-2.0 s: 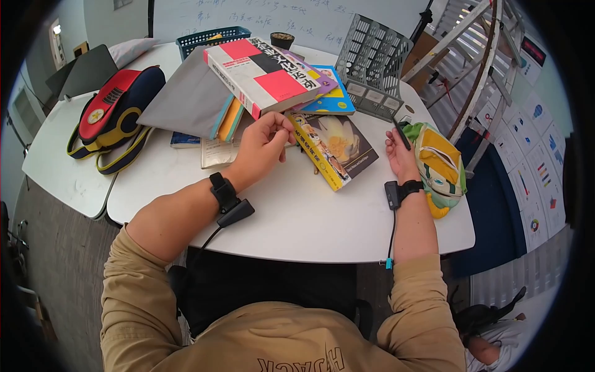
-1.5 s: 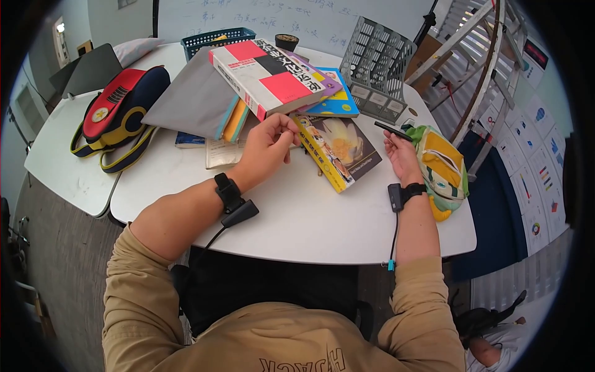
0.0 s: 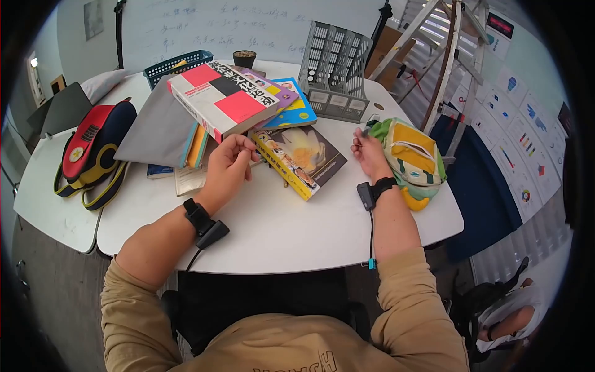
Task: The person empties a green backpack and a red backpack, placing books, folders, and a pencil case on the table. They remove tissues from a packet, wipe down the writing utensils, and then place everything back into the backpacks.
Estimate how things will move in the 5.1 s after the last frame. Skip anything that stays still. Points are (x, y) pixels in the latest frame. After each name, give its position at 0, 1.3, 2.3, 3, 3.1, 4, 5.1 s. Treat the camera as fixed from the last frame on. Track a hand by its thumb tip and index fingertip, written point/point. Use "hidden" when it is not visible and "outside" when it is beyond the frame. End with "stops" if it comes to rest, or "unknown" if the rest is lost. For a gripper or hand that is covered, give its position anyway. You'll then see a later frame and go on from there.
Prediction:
black pen: (365, 133) (349, 141) hidden hidden hidden hidden hidden
red, white and black book: (223, 97) (223, 97) (223, 97) (223, 97) (223, 97) (222, 98) (305, 110)
right hand: (357, 131)/(354, 136) (354, 133)/(352, 135) (367, 123)/(357, 131) (363, 127)/(354, 139) (364, 128)/(354, 139) (362, 128)/(353, 139) (360, 117)/(322, 115)

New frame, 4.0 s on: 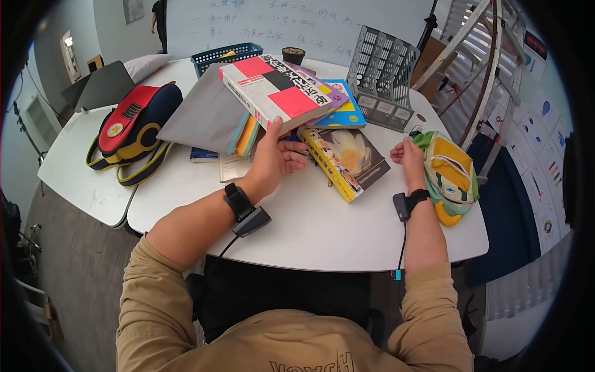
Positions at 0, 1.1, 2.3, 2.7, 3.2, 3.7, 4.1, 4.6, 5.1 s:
red, white and black book: (275, 91) (361, 112) (363, 92) (364, 101) (352, 90) (438, 73) (415, 58) (411, 75) (409, 75)
dark book with yellow spine: (347, 161) (347, 161) (347, 161) (347, 161) (347, 161) (347, 161) (347, 161) (347, 161) (343, 134)
left hand: (280, 120)/(294, 132) (301, 152)/(319, 160) (311, 143)/(321, 137) (321, 151)/(315, 135) (309, 138)/(308, 132) (311, 157)/(309, 145) (315, 169)/(312, 159) stops
right hand: (406, 138)/(396, 148) (410, 127)/(374, 120) (376, 121)/(373, 110) (366, 113)/(380, 99) (372, 122)/(364, 110) (430, 90)/(441, 90) (410, 77)/(422, 77) (405, 87)/(425, 86) (361, 139)/(362, 148)

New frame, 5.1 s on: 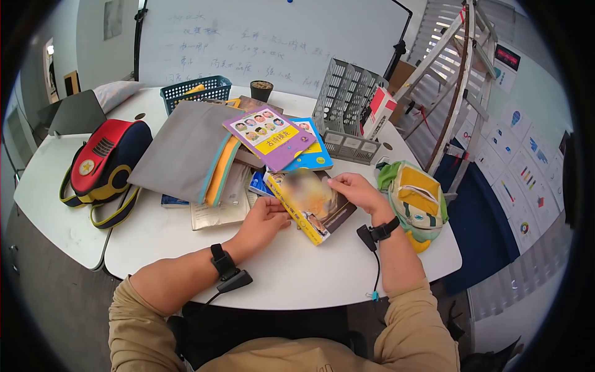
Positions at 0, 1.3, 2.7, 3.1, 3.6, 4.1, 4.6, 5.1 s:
dark book with yellow spine: (311, 203) (302, 214) (306, 240) stops
purple children's book: (269, 136) (269, 136) (273, 185) (270, 178) (308, 219) stops
gray fabric folder: (184, 152) (184, 152) (184, 152) (184, 152) (180, 150) (258, 126) (306, 187) (305, 194)
yellow fabric folder: (222, 170) (222, 170) (222, 170) (222, 170) (224, 143) (338, 95) (348, 152) hidden
left hand: (285, 215)/(280, 204) (289, 210)/(276, 198) (286, 200)/(270, 195) (286, 202)/(276, 196) (283, 209)/(287, 217) (283, 210)/(275, 200) (248, 181)/(256, 175) (255, 181)/(259, 176)
right hand: (328, 181)/(330, 188) (343, 154)/(339, 168) (335, 186)/(343, 179) (221, 168)/(232, 169) (202, 146)/(209, 137) (325, 108)/(316, 89) (348, 176)/(339, 162) (338, 183)/(329, 180)

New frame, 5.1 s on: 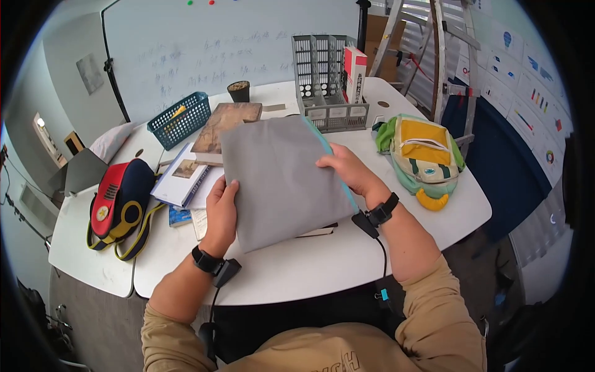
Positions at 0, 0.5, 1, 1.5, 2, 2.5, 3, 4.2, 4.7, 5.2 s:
gray fabric folder: (286, 180) (278, 177) (228, 122) (232, 129) (215, 122) (308, 143) (270, 201) (337, 30) (332, 49) (326, 47)
yellow fabric folder: hidden hidden hidden (185, 61) (155, 65) (204, 155) (194, 140) (160, 133) stops
left hand: (235, 181)/(240, 175) (234, 176)/(237, 169) (185, 165)/(188, 155) (190, 167)/(188, 156) (189, 169)/(188, 163) (219, 199)/(212, 179) (212, 190)/(203, 166) (154, 179)/(161, 166) (158, 176)/(164, 162) (155, 174)/(163, 161)
right hand: (317, 159)/(310, 159) (319, 149)/(305, 150) (286, 137)/(283, 100) (268, 154)/(273, 136) (259, 133)/(280, 98) (202, 246)/(193, 204) (202, 215)/(205, 192) (347, 20)/(339, 13) (339, 29)/(339, 21) (327, 22)/(329, 24)

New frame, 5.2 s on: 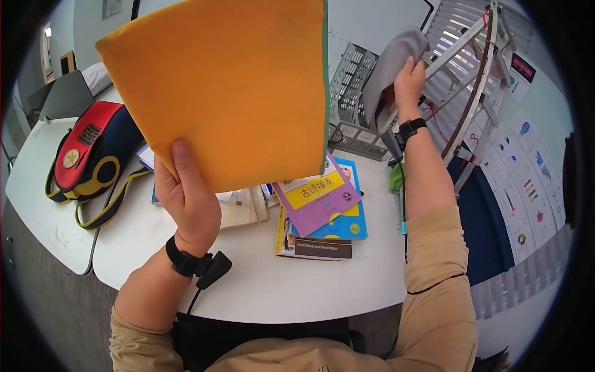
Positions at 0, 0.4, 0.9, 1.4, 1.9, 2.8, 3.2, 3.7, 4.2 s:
gray fabric folder: (390, 74) (390, 60) (381, 57) (361, 78) (354, 77) (350, 78) stops
yellow fabric folder: (228, 91) (225, 94) (221, 91) (222, 87) (222, 82) (320, 74) (429, 77) (376, 71) (369, 70)
right hand: (411, 56)/(408, 57) (406, 44)/(403, 45) (401, 44)/(397, 43) (370, 68)/(371, 66) (357, 71)/(367, 61) (355, 83)/(341, 83) (457, 67)/(448, 68) (391, 53)/(391, 53) (378, 55)/(378, 51)

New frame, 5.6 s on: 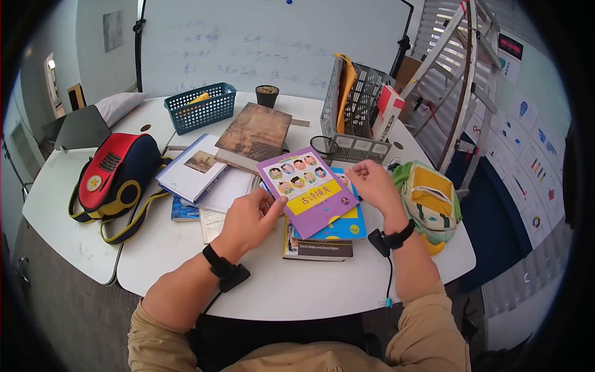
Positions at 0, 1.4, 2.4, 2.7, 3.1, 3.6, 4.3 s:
dark book with yellow spine: (318, 246) (318, 246) (318, 246) (318, 246) (318, 246) (318, 233) (373, 190)
purple children's book: (308, 191) (304, 190) (295, 183) (293, 182) (274, 173) (266, 171) (292, 191)
blue children's book: (343, 219) (351, 202) (382, 191) (381, 197) (373, 211) stops
left hand: (282, 203)/(269, 207) (257, 193)/(260, 181) (251, 190)/(255, 182) (249, 187)/(252, 181) (236, 185)/(237, 177) (236, 184)/(233, 177) (251, 186)/(256, 178)
right hand: (344, 172)/(355, 172) (366, 174)/(356, 172) (406, 178)/(399, 179) (404, 179)/(404, 181) (360, 187)/(365, 196) (332, 208)/(338, 196) (395, 164)/(376, 161)

